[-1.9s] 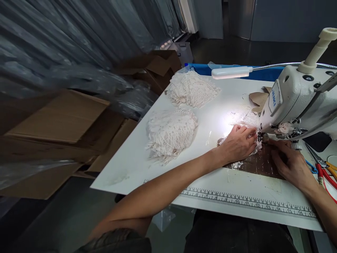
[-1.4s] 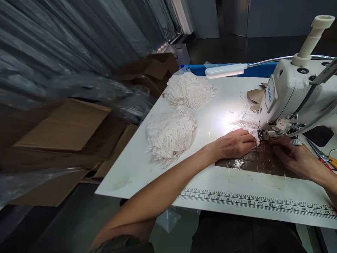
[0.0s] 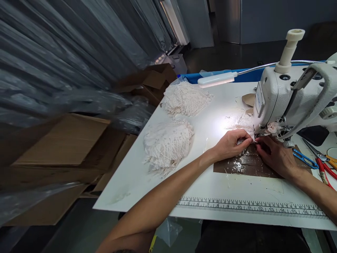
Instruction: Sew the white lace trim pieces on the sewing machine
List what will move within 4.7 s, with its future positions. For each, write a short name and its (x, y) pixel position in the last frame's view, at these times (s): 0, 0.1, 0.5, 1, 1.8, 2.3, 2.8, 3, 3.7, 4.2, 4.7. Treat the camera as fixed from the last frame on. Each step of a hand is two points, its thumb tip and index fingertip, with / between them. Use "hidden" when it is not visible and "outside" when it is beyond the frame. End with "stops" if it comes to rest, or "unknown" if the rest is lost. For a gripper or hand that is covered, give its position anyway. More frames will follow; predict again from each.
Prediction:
left hand: (252, 138)/(250, 143) (251, 139)/(251, 144) (251, 142)/(252, 144) (253, 150)/(250, 149) (249, 144)/(253, 147) (253, 146)/(252, 147) (254, 156)/(255, 149) (253, 156)/(255, 151) (253, 143)/(253, 147) (253, 138)/(253, 143) (251, 140)/(252, 142)
right hand: (258, 144)/(257, 140) (257, 144)/(257, 141) (258, 144)/(256, 143) (267, 149)/(259, 146) (266, 152)/(256, 147) (268, 150)/(258, 144) (270, 148)/(261, 145) (267, 151)/(257, 147) (270, 147)/(262, 149) (269, 147)/(261, 145) (263, 147)/(259, 142)

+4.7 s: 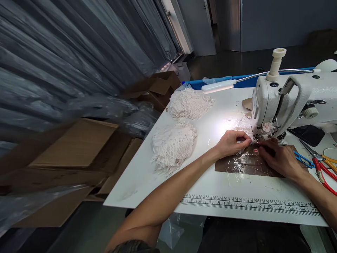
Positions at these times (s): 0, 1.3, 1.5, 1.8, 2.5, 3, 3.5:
left hand: (250, 141)/(250, 143) (252, 155)/(251, 149) (252, 157)/(251, 150) (251, 156)/(250, 151) (251, 157)/(250, 148) (251, 157)/(251, 142) (250, 156)/(251, 140)
right hand: (261, 147)/(257, 143) (263, 154)/(254, 148) (262, 154)/(254, 148) (261, 153)/(254, 148) (262, 153)/(254, 145) (262, 149)/(257, 144) unknown

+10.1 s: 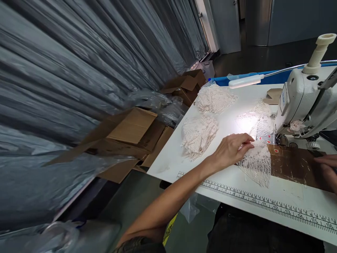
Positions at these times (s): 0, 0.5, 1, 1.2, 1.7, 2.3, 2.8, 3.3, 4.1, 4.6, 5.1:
white lace trim piece: (256, 162) (266, 176) (264, 163) (264, 165) (257, 159) (240, 157) (248, 165) hidden hidden hidden hidden
white lace trim piece: hidden hidden hidden hidden hidden (199, 135) (230, 158) (260, 175) (274, 175) (268, 158) (267, 153)
left hand: (255, 146)/(254, 146) (257, 148)/(255, 141) (264, 146)/(267, 147) (274, 156)/(276, 156) (249, 168)/(249, 161) (192, 133)/(191, 135) (232, 139)/(231, 144) (255, 149)/(256, 150) (278, 168)/(279, 167) (261, 136)/(265, 137) (272, 151)/(272, 142)

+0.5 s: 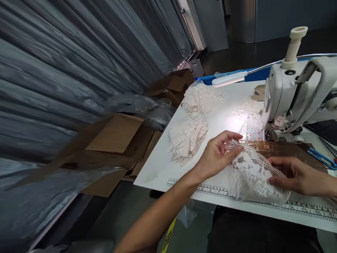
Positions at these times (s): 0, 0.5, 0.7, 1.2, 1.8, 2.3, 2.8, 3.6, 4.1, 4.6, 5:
white lace trim piece: (255, 174) (255, 160) (256, 162) (247, 157) (231, 157) (238, 164) hidden hidden hidden hidden hidden
white lace trim piece: hidden hidden hidden hidden (186, 138) (217, 160) (251, 173) (263, 172) (258, 154) (257, 149) (247, 146)
left hand: (245, 147)/(243, 140) (254, 144)/(256, 144) (264, 152)/(266, 152) (240, 167)/(240, 160) (178, 137)/(178, 139) (218, 141)/(219, 145) (245, 148)/(246, 148) (266, 165)/(268, 164) (250, 133)/(255, 134) (262, 147)/(261, 138) (263, 151)/(264, 151)
right hand: (265, 180)/(252, 170) (278, 145)/(274, 142) (279, 144)/(275, 144) (269, 166)/(260, 156) (213, 178)/(207, 168) (242, 165)/(238, 153) (267, 176)/(257, 171) (263, 183)/(255, 163) unknown

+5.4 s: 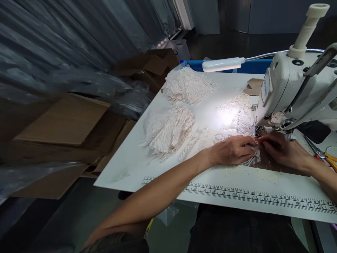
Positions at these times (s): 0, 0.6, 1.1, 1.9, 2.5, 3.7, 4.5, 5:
left hand: (254, 153)/(253, 155) (254, 149)/(255, 151) (253, 148)/(253, 149) (252, 148)/(251, 149) (252, 148)/(251, 148) (253, 147)/(251, 139) (252, 142)/(255, 137) (252, 141)/(255, 136)
right hand: (265, 143)/(258, 140) (264, 150)/(256, 142) (269, 146)/(257, 139) (272, 142)/(264, 137) (267, 151)/(255, 149) (264, 154)/(254, 149) (264, 153)/(254, 147) (262, 151)/(254, 146)

